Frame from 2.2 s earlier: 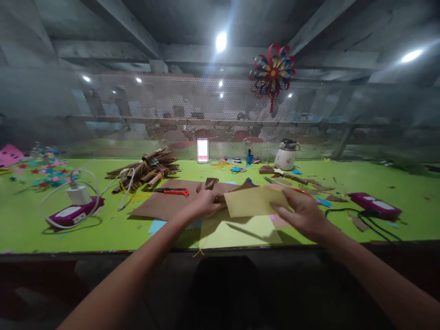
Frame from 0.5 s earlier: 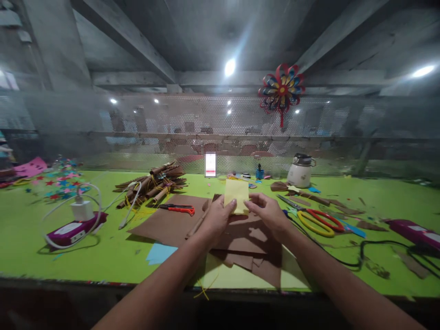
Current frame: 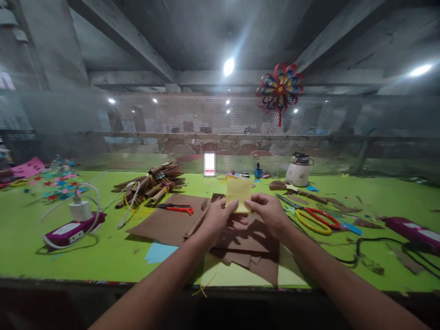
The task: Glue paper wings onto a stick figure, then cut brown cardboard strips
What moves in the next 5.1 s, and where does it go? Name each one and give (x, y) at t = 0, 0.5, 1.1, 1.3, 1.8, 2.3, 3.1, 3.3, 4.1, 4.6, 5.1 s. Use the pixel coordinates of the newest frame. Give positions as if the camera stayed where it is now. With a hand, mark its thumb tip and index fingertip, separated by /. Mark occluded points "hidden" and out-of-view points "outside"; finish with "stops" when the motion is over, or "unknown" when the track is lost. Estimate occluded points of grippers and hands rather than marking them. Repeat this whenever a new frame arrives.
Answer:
left hand: (241, 202)/(242, 202) (241, 201)/(241, 204) (241, 203)/(238, 209) (241, 203)/(239, 210) (242, 205)/(240, 210) (242, 207)/(240, 211) (242, 205)/(241, 212) (241, 204)/(240, 210) (242, 208)/(239, 199) (243, 210)/(237, 197) (243, 211)/(239, 203)
right hand: (246, 203)/(247, 204) (244, 203)/(250, 212) (247, 201)/(248, 209) (243, 208)/(242, 212) (243, 209)/(242, 213) (242, 209)/(242, 213) (246, 206)/(246, 203) (249, 202)/(253, 198) (242, 207)/(251, 214) (242, 207)/(247, 203) (243, 207)/(251, 215)

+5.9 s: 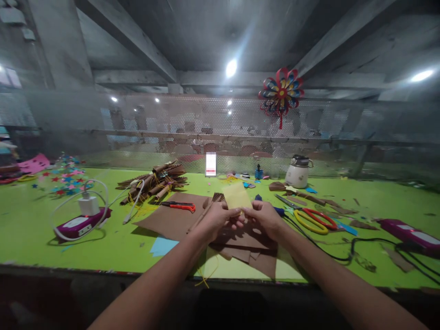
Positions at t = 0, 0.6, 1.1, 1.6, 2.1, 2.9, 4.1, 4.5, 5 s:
yellow paper piece: (237, 196) (240, 194) (239, 196) (240, 213) (231, 198) (216, 187) stops
scissors with red and yellow handles: (306, 215) (306, 215) (306, 215) (306, 215) (306, 210) (307, 200) (258, 242) (243, 238) (241, 241)
left hand: (243, 210)/(244, 213) (244, 210)/(245, 215) (239, 201)/(237, 206) (239, 214)/(239, 213) (232, 201)/(232, 201) (219, 191)/(218, 186) (221, 192)/(220, 182) stops
right hand: (242, 209)/(247, 215) (244, 207)/(247, 212) (246, 203)/(248, 214) (252, 213)/(260, 222) unknown

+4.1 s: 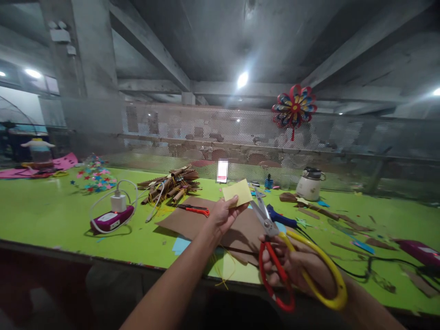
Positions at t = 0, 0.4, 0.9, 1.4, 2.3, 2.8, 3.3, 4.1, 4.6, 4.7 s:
yellow paper piece: (238, 193) (237, 191) (236, 191) (240, 194) (241, 196) (247, 202) (257, 212) (326, 242) (345, 276) (329, 270)
scissors with red and yellow handles: (280, 246) (267, 239) (266, 242) (265, 237) (265, 234) (300, 214) (320, 227) stops
brown cardboard sheet: (242, 233) (242, 233) (242, 233) (242, 233) (242, 233) (242, 233) (242, 233) (253, 232) (252, 220) (251, 219)
larger yellow paper offcut: hidden hidden hidden hidden hidden hidden hidden (314, 242) (330, 281) (314, 274)
left hand: (239, 198)/(238, 188) (239, 196)/(240, 188) (238, 195)/(238, 186) (243, 198)/(244, 190) (245, 201)/(245, 191) (250, 206)/(251, 201) (259, 214)/(259, 207) (273, 274)/(279, 258) (258, 234)/(257, 241) (255, 226)/(255, 232)
right hand: (285, 268)/(270, 248) (265, 232)/(253, 232) (269, 224)/(251, 234) (268, 221)/(251, 229) (266, 220)/(252, 227) (296, 212)/(297, 208) (269, 212)/(271, 219) (331, 245)/(341, 256) (346, 275)/(354, 287) (328, 267)/(337, 279)

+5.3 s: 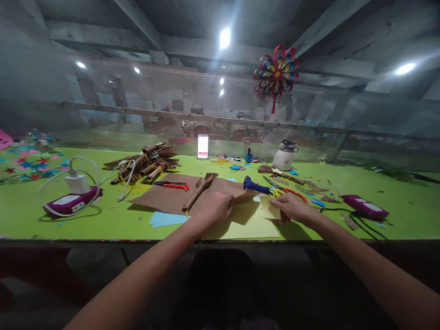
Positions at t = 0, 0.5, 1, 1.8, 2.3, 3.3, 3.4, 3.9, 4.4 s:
yellow paper piece: (272, 207) (278, 190) (227, 182) (232, 180) (231, 181) (231, 183) stops
brown cardboard sheet: (225, 191) (229, 200) (230, 206) stops
left hand: (231, 203)/(230, 205) (240, 225)/(235, 224) (228, 176)/(221, 183) (228, 179)/(231, 175) (223, 174)/(229, 175) (230, 182)/(224, 182) (230, 183)/(225, 182) (231, 181)/(228, 186) (232, 181)/(229, 186)
right hand: (264, 204)/(276, 213) (276, 188)/(280, 195) (229, 175)/(233, 180) (238, 178)/(236, 176) (241, 181)/(236, 179) (235, 178)/(234, 182) (232, 180)/(234, 184) (231, 184)/(235, 187) (233, 180)/(236, 184)

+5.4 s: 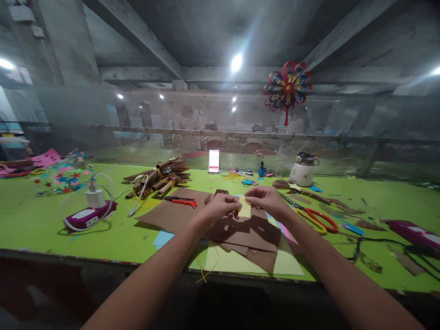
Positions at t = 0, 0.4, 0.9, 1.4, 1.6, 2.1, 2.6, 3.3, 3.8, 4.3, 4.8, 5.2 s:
yellow paper piece: (245, 207) (240, 197) (239, 194) (241, 195) (241, 195) (240, 195) (241, 194) (241, 194) (241, 193) (239, 192) stops
left hand: (244, 207)/(241, 211) (237, 196)/(234, 199) (239, 197)/(235, 199) (242, 196)/(239, 200) (242, 196)/(239, 200) (242, 197)/(238, 202) (243, 198)/(237, 203) (242, 198)/(237, 206) (242, 198)/(237, 205) (239, 196)/(234, 202) stops
right hand: (245, 199)/(246, 198) (249, 199)/(240, 189) (241, 200)/(241, 201) (242, 194)/(245, 199) (242, 194)/(246, 199) (241, 194)/(245, 199) stops

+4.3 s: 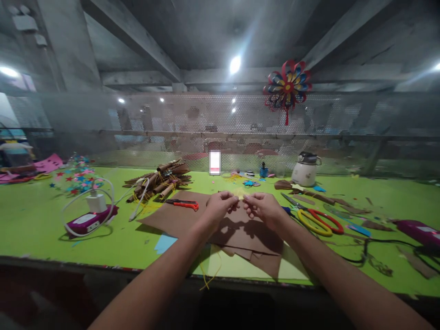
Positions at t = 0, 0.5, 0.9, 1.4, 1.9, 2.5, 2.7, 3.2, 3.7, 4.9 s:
yellow paper piece: (241, 194) (241, 194) (240, 194) (247, 204) (245, 202) (247, 203) (247, 203) (245, 201) stops
left hand: (242, 198)/(236, 204) (242, 199)/(237, 204) (241, 198)/(236, 203) (244, 205)/(238, 207) (248, 206)/(249, 212) (249, 206)/(249, 212) (250, 206)/(248, 213) (247, 208)/(247, 212) (247, 203)/(242, 210) (245, 202)/(243, 207)
right hand: (243, 197)/(247, 204) (242, 198)/(246, 205) (244, 196)/(247, 204) (251, 209)/(247, 205) (250, 202)/(252, 203) (248, 200)/(253, 199) (247, 200)/(251, 196) (244, 200)/(247, 194) (248, 197)/(248, 199) (249, 197)/(250, 201)

